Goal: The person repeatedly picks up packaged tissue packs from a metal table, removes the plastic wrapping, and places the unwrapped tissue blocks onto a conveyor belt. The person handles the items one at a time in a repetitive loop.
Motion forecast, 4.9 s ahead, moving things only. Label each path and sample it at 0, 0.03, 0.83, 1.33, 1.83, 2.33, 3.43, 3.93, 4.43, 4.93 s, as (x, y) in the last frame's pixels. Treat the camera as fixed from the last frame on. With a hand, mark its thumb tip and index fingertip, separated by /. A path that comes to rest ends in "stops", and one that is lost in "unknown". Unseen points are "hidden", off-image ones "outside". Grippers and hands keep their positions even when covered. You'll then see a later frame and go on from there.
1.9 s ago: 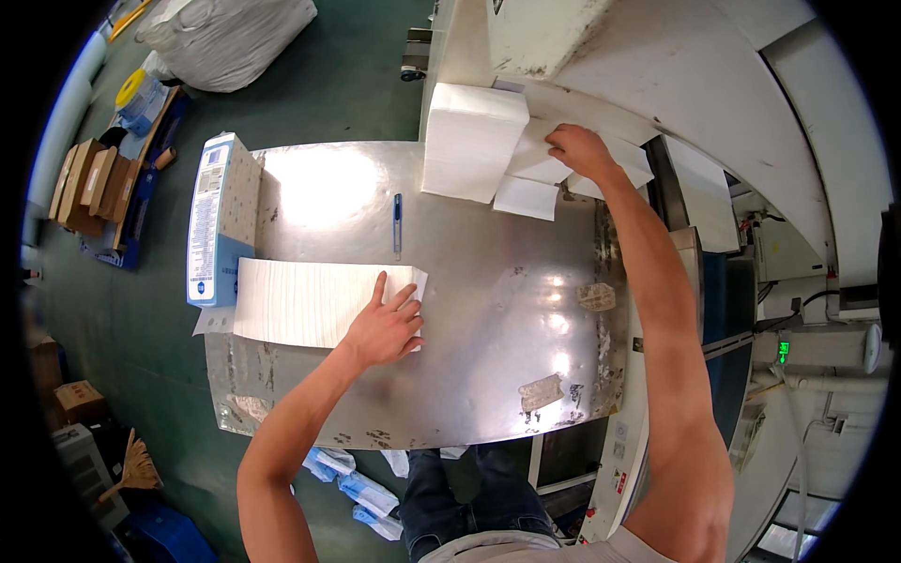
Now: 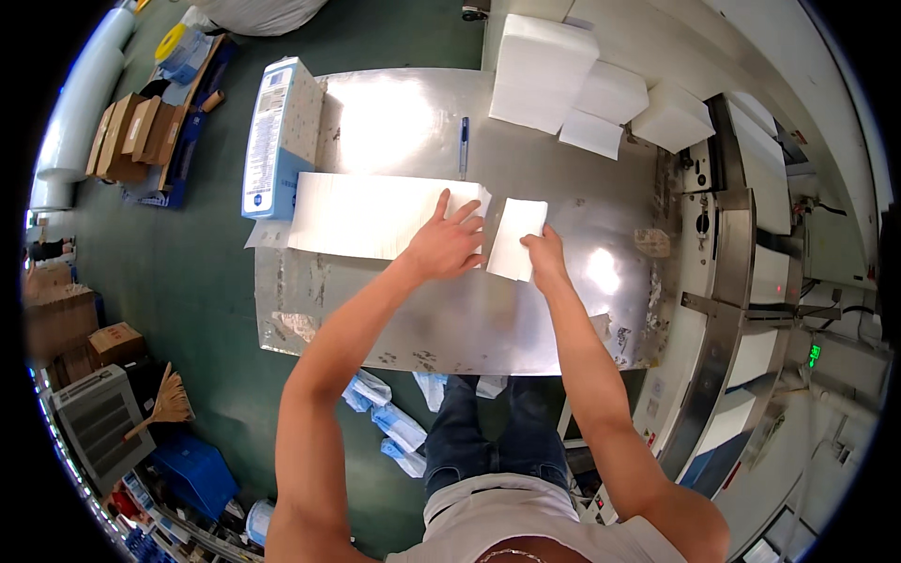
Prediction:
long white tissue block: (387, 217) (387, 217) (412, 239) (443, 279) (452, 283) (631, 312) (749, 322) (744, 330) (744, 330) hidden
left hand: (479, 255)/(478, 238) (478, 253)/(480, 236) (348, 251)/(343, 245) (383, 316)/(368, 288) (389, 313)/(380, 290) (546, 335)/(535, 298) (725, 314)/(711, 309) (708, 404)/(690, 402) (586, 349)/(584, 339) (414, 265)/(399, 254)
right hand: (519, 236)/(521, 222) (515, 234)/(519, 220) (480, 234)/(496, 220) (518, 298)/(552, 243) (511, 305)/(538, 261) (660, 348)/(693, 310) (761, 319)/(763, 300) (754, 371)/(753, 373) (664, 405)/(660, 402) (592, 373)/(589, 361)

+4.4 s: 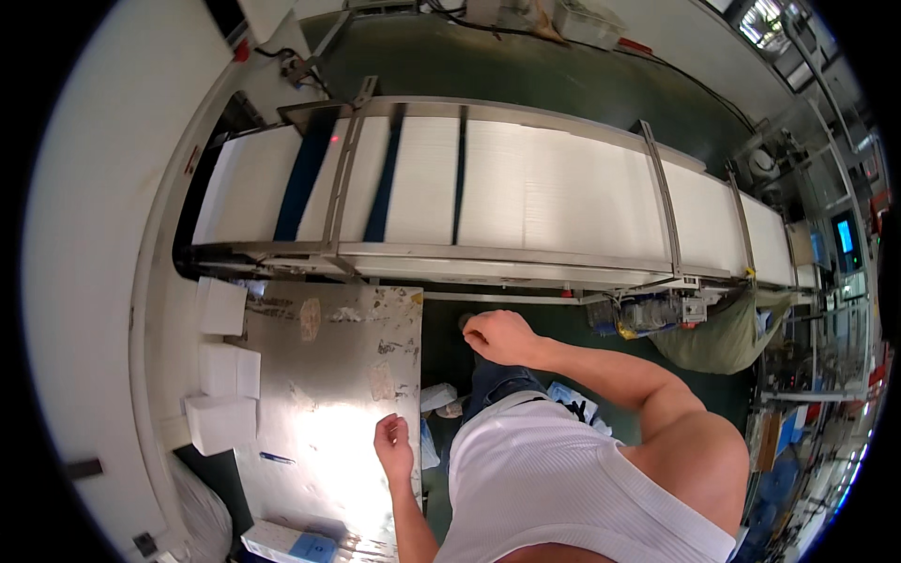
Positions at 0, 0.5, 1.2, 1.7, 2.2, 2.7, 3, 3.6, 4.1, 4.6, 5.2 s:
blue and white plastic wrapper: (289, 545) (289, 545) (326, 512) (356, 467) (375, 464) (396, 453) (396, 446) (361, 438) (350, 447) (355, 443) (358, 456)
long white tissue block: (289, 545) (289, 545) (326, 512) (356, 467) (374, 464) (395, 455) (380, 448) (348, 454) (348, 444) (347, 431) (372, 464)
left hand: (402, 420)/(397, 415) (341, 516)/(336, 521) (366, 505)/(344, 523) (356, 478)/(363, 473) (369, 470)/(327, 477) (342, 459)/(340, 450) (397, 460)/(393, 460) (398, 463)/(393, 457) (335, 468)/(335, 465) (316, 467)/(322, 465) (366, 509)/(367, 502)
right hand: (471, 338)/(471, 337) (413, 433)/(406, 428) (357, 473)/(349, 458) (359, 463)/(368, 453) (367, 444)/(339, 426) (346, 432)/(342, 429) (385, 435)/(377, 425) (374, 416)/(377, 422) (333, 432)/(321, 421) (308, 426)/(317, 415) (388, 434)/(385, 411)

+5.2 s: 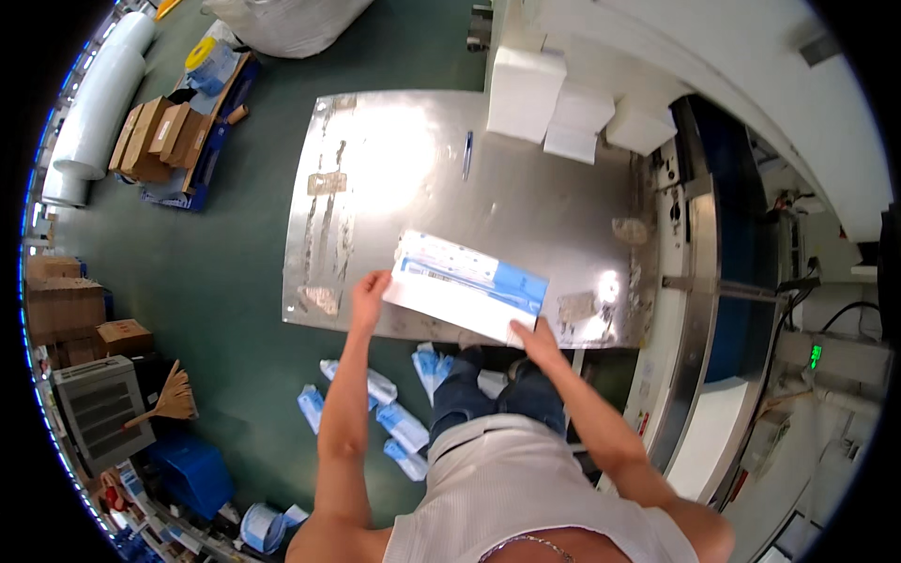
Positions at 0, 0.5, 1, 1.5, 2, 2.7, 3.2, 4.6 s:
blue and white plastic wrapper: (469, 276) (445, 286) (384, 403) (426, 325) stops
long white tissue block: (463, 296) (448, 331) (423, 450) (451, 357) (491, 287) (486, 304) (482, 293) (685, 477)
left hand: (386, 274)/(389, 272) (411, 355)/(395, 332) (399, 485)/(390, 477) (405, 379)/(387, 358) (420, 288)/(406, 288) (431, 329)/(415, 298) (421, 325)/(412, 299) (654, 481)/(630, 500)
right hand: (509, 322)/(522, 312) (492, 330)/(502, 287) (439, 433)/(426, 373) (509, 337)/(512, 281) (558, 278)/(570, 264) (536, 325)/(544, 305) (532, 329)/(547, 305) (701, 458)/(714, 456)

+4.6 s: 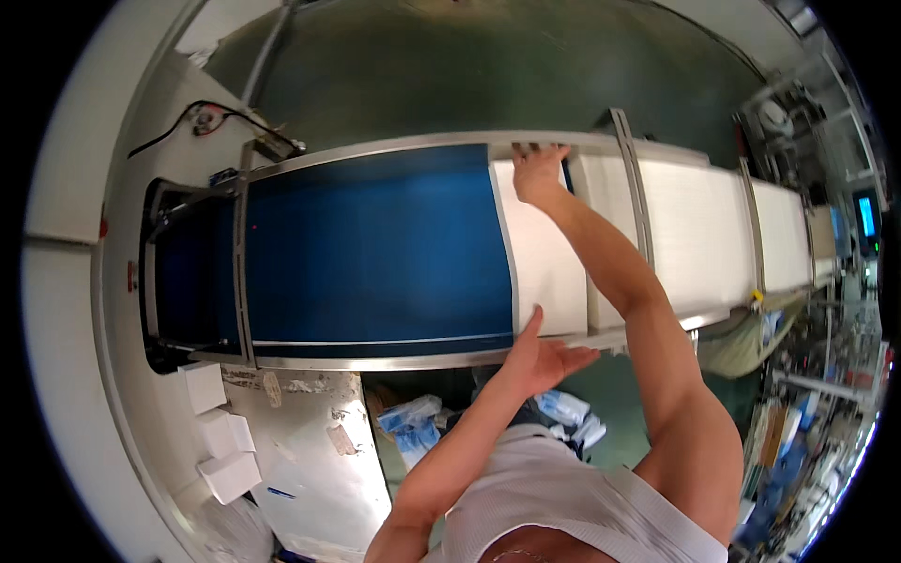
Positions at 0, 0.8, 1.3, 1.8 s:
long white tissue block: (541, 246) (528, 285) hidden hidden
left hand: (539, 315)/(573, 336) (436, 484)/(438, 481) (474, 495)/(474, 491) (515, 492)/(516, 488)
right hand: (525, 178)/(523, 145) (401, 427)/(400, 418) (366, 497)/(359, 491) (353, 489)/(353, 485)

